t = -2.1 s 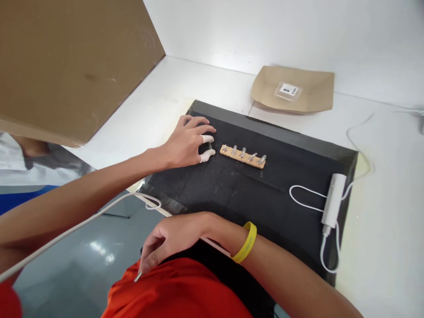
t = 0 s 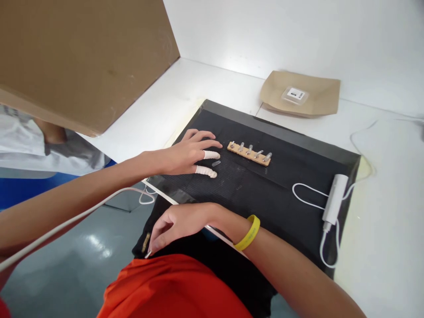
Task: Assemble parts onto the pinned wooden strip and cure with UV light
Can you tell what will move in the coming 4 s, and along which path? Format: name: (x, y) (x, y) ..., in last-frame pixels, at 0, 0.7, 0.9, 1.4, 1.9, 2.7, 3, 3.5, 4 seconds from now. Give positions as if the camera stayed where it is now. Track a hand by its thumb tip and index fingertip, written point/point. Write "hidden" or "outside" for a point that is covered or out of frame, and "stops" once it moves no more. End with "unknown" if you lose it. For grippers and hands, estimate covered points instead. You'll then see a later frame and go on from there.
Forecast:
small clear tube: (216, 163) (215, 178) (213, 186) (213, 186) (214, 187) (215, 166) (229, 144) (233, 143) (234, 143)
left hand: (211, 172)/(218, 160) (209, 175)/(213, 177) (209, 185)/(214, 173) (213, 193)/(215, 179) (213, 193)/(214, 182) (217, 174)/(216, 166) (229, 151)/(228, 144) (231, 149)/(232, 143) (234, 151)/(235, 143)

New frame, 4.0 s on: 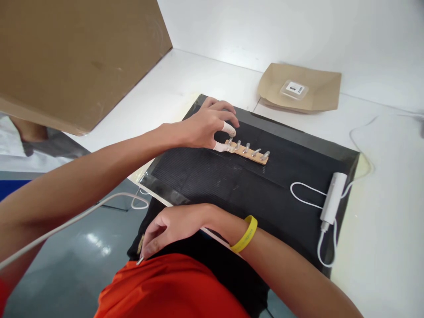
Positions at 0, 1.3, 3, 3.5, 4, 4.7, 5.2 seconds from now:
thin metal pin tool: (140, 261) (141, 258) hidden hidden hidden (301, 146) (299, 148)
left hand: (230, 149)/(231, 141) (207, 142)/(205, 119) (178, 214)/(196, 160) (214, 76)/(208, 68) (221, 74)/(215, 70) (209, 70)/(204, 63) (202, 87)/(198, 77)

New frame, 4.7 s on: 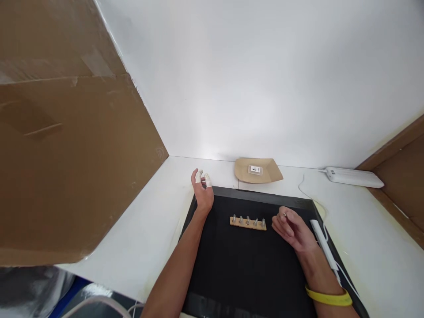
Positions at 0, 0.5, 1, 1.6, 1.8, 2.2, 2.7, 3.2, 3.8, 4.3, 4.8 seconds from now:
thin metal pin tool: (284, 216) (285, 218) (290, 220) (297, 220) (299, 220) (303, 220) (304, 222) (296, 216) (286, 205) (288, 201) (283, 199)
left hand: (207, 174)/(201, 168) (207, 186)/(201, 178) (214, 191)/(210, 180) (216, 192)/(212, 181) (216, 192)/(213, 181) (216, 190)/(212, 180) (217, 190)/(212, 180) (217, 182)/(210, 175) (216, 183)/(211, 176) (216, 182)/(212, 180) (215, 183)/(213, 183)
right hand: (286, 209)/(284, 222) (284, 218)/(281, 221) (291, 219)/(288, 213) (328, 219)/(298, 212) unknown

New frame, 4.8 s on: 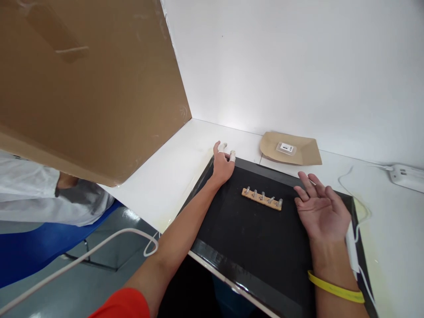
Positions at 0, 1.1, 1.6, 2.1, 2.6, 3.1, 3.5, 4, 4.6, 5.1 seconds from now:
left hand: (234, 151)/(231, 151) (240, 152)/(237, 146) (259, 171)/(260, 174) (253, 204)/(259, 184) (255, 204)/(255, 193) (256, 205)/(254, 195) (255, 202)/(252, 194) stops
right hand: (325, 185)/(310, 176) (319, 185)/(312, 181) (310, 183)/(309, 179) (313, 184)/(310, 180) (315, 184)/(311, 180) (314, 183)/(313, 180) (316, 184)/(314, 180) (313, 184)/(311, 180) stops

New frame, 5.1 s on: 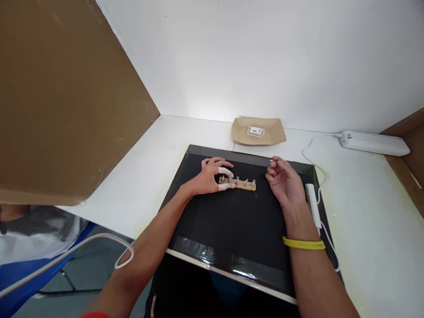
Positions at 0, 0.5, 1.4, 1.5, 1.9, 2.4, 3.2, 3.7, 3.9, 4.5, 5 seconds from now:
left hand: (233, 186)/(231, 181) (234, 191)/(233, 179) (234, 189)/(232, 178) (234, 190)/(232, 177) (228, 193)/(228, 168) (226, 187)/(226, 175) (226, 185)/(226, 175) (226, 190)/(224, 164) (218, 179)/(218, 163) (216, 179)/(220, 167) (211, 176)/(220, 172)
right hand: (276, 160)/(276, 158) (276, 160)/(276, 158) (276, 160)/(276, 158) (276, 160)/(276, 158) (276, 161)/(276, 158) (274, 163)/(275, 160) (274, 164)/(274, 160) (275, 163)/(275, 160) (277, 163)/(277, 160) (263, 196)/(266, 187) (256, 197)/(261, 185)

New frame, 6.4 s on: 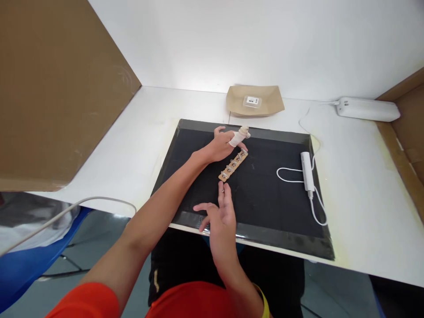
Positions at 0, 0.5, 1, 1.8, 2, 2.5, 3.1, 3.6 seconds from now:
wooden strip with pins: (233, 165) (233, 164) (237, 162) (241, 162) stops
thin metal pin tool: hidden hidden (258, 185) (280, 167) (284, 154) (273, 135) hidden hidden
left hand: (236, 138)/(245, 152) (231, 138)/(240, 148) (210, 144)/(220, 151) (222, 168)/(221, 152) (225, 167)/(226, 157) (226, 163)/(226, 161) (225, 160)/(225, 161) (226, 159)/(226, 161)
right hand: (208, 201)/(227, 179) (210, 202)/(232, 182) (243, 191)/(261, 172) (269, 171)/(277, 154) (274, 158)/(278, 141) (264, 145)/(268, 126) (275, 141)/(269, 140) (271, 143)/(265, 143)

